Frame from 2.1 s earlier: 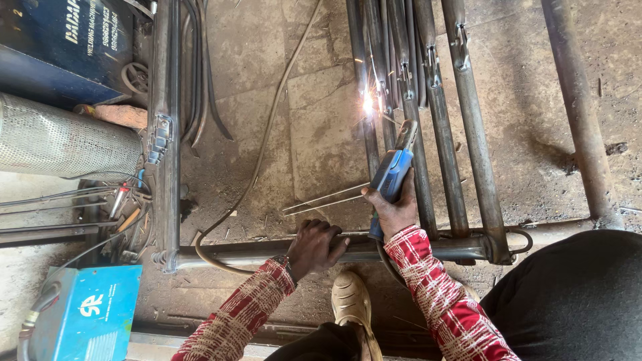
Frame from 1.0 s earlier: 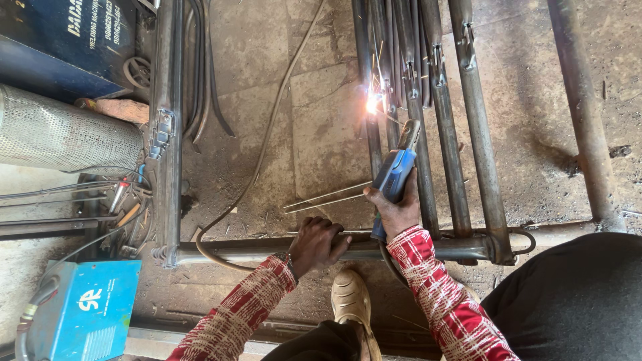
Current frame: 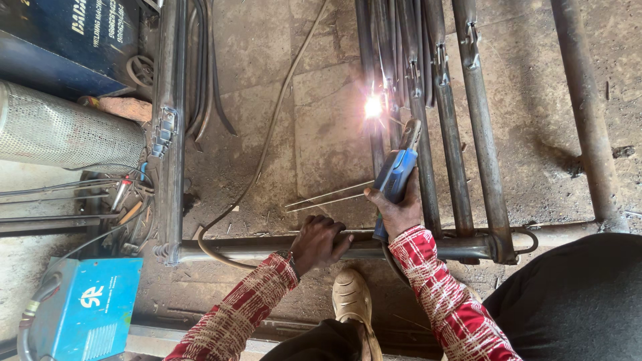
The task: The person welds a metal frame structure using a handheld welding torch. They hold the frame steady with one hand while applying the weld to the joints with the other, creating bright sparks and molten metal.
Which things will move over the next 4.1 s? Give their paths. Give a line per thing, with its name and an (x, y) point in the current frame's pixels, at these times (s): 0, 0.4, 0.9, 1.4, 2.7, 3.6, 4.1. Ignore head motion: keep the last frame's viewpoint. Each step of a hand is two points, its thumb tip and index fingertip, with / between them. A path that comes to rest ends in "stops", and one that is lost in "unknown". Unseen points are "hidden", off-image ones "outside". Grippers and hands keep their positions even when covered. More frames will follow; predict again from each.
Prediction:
blue welding electrode holder: (398, 170) (398, 171) (398, 171) (399, 172) (399, 173) (420, 176) (422, 163)
right hand: (367, 192)/(408, 161) (366, 192)/(411, 163) (366, 194)/(414, 169) (367, 193)/(415, 168) (366, 193)/(410, 161) (388, 198)/(431, 168) (391, 181)/(432, 157)

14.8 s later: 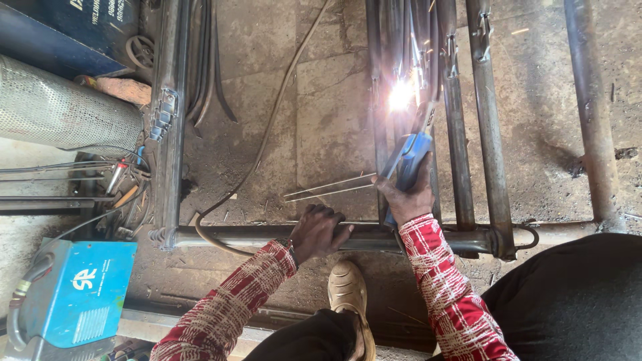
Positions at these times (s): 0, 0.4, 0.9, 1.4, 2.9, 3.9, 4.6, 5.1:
blue welding electrode holder: (412, 154) (409, 156) (439, 145) (438, 127) (434, 127) stops
right hand: (374, 183)/(432, 154) (371, 182)/(430, 154) (403, 166)/(455, 138) (400, 148)/(456, 128) (392, 152)/(453, 129) stops

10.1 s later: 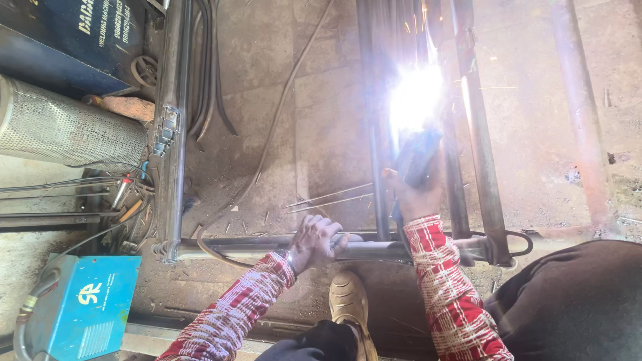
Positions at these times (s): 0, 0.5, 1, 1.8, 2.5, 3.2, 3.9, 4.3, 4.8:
blue welding electrode holder: (418, 152) (449, 135) (439, 121) (435, 119) (437, 122) stops
right hand: (384, 173)/(437, 146) (410, 154)/(464, 132) (397, 144)/(458, 123) (393, 140)/(453, 118) (396, 144)/(455, 121) stops

